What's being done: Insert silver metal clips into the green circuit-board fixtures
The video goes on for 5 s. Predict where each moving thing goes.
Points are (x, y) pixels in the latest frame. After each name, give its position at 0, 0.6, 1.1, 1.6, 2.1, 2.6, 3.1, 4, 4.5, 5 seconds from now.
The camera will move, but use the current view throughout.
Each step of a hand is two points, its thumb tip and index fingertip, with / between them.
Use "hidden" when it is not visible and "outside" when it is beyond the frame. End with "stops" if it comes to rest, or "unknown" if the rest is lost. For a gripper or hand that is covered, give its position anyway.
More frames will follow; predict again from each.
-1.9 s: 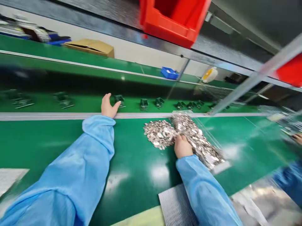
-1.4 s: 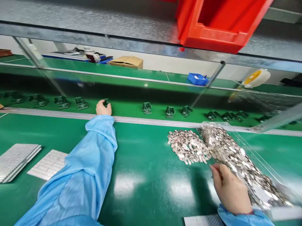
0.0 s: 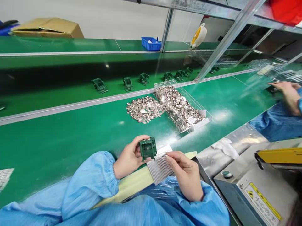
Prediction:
green plastic fixture: (148, 149) (152, 156) (153, 156) (152, 159) (169, 179) (180, 153) (180, 153) (181, 158) (181, 157) (190, 178)
small silver metal clip: (165, 155) (156, 158) hidden hidden hidden hidden hidden hidden hidden hidden
left hand: (152, 158)/(148, 139) (154, 163)/(156, 146) (152, 159)/(154, 146) (153, 160)/(154, 148) (169, 181)/(171, 165) (180, 156)/(177, 142) (178, 156)/(177, 143) (175, 159)/(180, 148) (176, 160)/(180, 148) (186, 175)/(191, 160)
right hand: (167, 157)/(165, 157) (155, 158)/(155, 161) (155, 157)/(156, 159) (152, 161)/(158, 164) (173, 180)/(175, 183) (175, 171)/(170, 176) (171, 172)/(167, 181) (181, 158)/(180, 159) (181, 157)/(179, 160) (191, 191)/(207, 162)

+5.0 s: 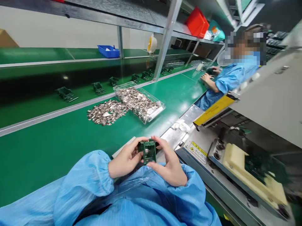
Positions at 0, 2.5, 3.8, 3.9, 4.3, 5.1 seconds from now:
green plastic fixture: (259, 167) (53, 102) (58, 97) stops
green plastic fixture: hidden outside outside (22, 121) (78, 140) (129, 145)
small silver metal clip: hidden hidden (131, 120) (131, 121) (136, 135) (133, 148)
left hand: (146, 152)/(150, 140) (59, 100)/(43, 95) outside (28, 122)/(9, 118) (81, 152)/(51, 128) (130, 150)/(128, 137)
right hand: (149, 161)/(157, 136) (167, 142)/(167, 137) (130, 122)/(133, 122) (129, 122)/(133, 122) (136, 137)/(139, 137) (133, 148)/(133, 149)

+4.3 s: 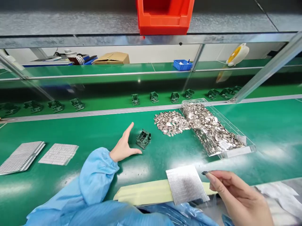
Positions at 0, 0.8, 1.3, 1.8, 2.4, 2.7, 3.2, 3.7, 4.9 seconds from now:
green plastic fixture: (143, 139) (185, 173) (186, 180) (183, 180) (183, 191) (180, 174) (202, 171) (201, 171) (208, 183)
small silver metal clip: (205, 173) (194, 184) hidden hidden hidden hidden hidden hidden hidden
left hand: (142, 150)/(133, 123) (191, 185)/(190, 166) (184, 181)/(188, 170) (186, 182)/(186, 171) (186, 194)/(189, 182) (193, 185)/(188, 170) (211, 181)/(206, 166) (207, 179)/(204, 164) (204, 184)/(211, 176)
right hand: (209, 178)/(207, 177) (195, 184)/(193, 184) (190, 182)/(190, 186) (189, 184)/(194, 188) (192, 196)/(199, 208) (211, 209)/(209, 209) (204, 198)/(195, 205) (193, 197)/(186, 204) (212, 185)/(216, 193)

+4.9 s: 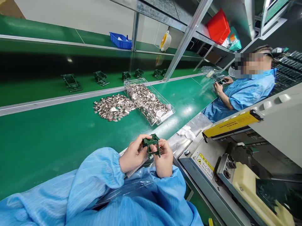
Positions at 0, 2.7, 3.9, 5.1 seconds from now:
green plastic fixture: (276, 200) (33, 88) (63, 82) (63, 82)
green plastic fixture: hidden outside (21, 113) (126, 146)
small silver metal clip: hidden hidden (126, 115) (135, 151)
left hand: (148, 147)/(151, 139) (47, 89)/(27, 80) (36, 114)/(18, 107) (130, 156)/(128, 140)

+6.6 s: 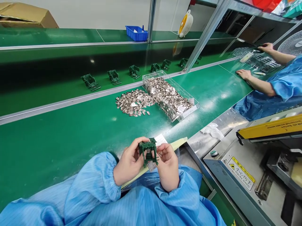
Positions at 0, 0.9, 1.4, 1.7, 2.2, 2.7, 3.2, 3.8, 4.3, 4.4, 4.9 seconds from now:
green plastic fixture: (149, 151) (165, 157) (175, 139) (175, 138) (174, 137) (174, 137) (173, 140) (176, 145) (236, 195) outside outside
left hand: (148, 152)/(149, 142) (163, 157)/(162, 144) (174, 141)/(171, 130) (172, 141)/(171, 130) (171, 141)/(171, 130) (172, 141)/(172, 130) (171, 143)/(172, 132) (170, 146)/(174, 136) (213, 182)/(226, 163) (274, 205)/(289, 187) outside
right hand: (151, 152)/(158, 152) (179, 165)/(175, 165) (171, 154)/(167, 163) (170, 155)/(165, 164) (171, 158)/(167, 166) (162, 161)/(161, 170) (183, 151)/(181, 147) (176, 143)/(179, 146) (239, 225)/(249, 183) outside outside

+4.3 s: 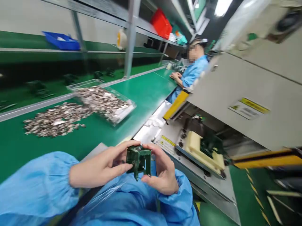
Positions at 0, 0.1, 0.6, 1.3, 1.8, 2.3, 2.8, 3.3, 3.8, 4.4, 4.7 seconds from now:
green plastic fixture: (211, 144) (211, 144) (209, 138) (152, 153) (154, 147) outside outside stops
green plastic fixture: (139, 161) (197, 173) (239, 158) (213, 146) hidden hidden hidden hidden hidden hidden hidden
green plastic fixture: hidden hidden hidden hidden hidden hidden hidden hidden outside (38, 162) (74, 159)
small silver metal clip: hidden hidden hidden hidden hidden hidden (86, 123) (94, 125) (95, 148) (88, 161) (83, 160)
left hand: (133, 160)/(142, 141) (166, 154)/(173, 139) (212, 151)/(209, 126) (151, 160)/(159, 145) (149, 155)/(157, 141) outside outside unknown
right hand: (145, 181)/(151, 148) (206, 189)/(208, 159) (235, 163)/(247, 155) unknown

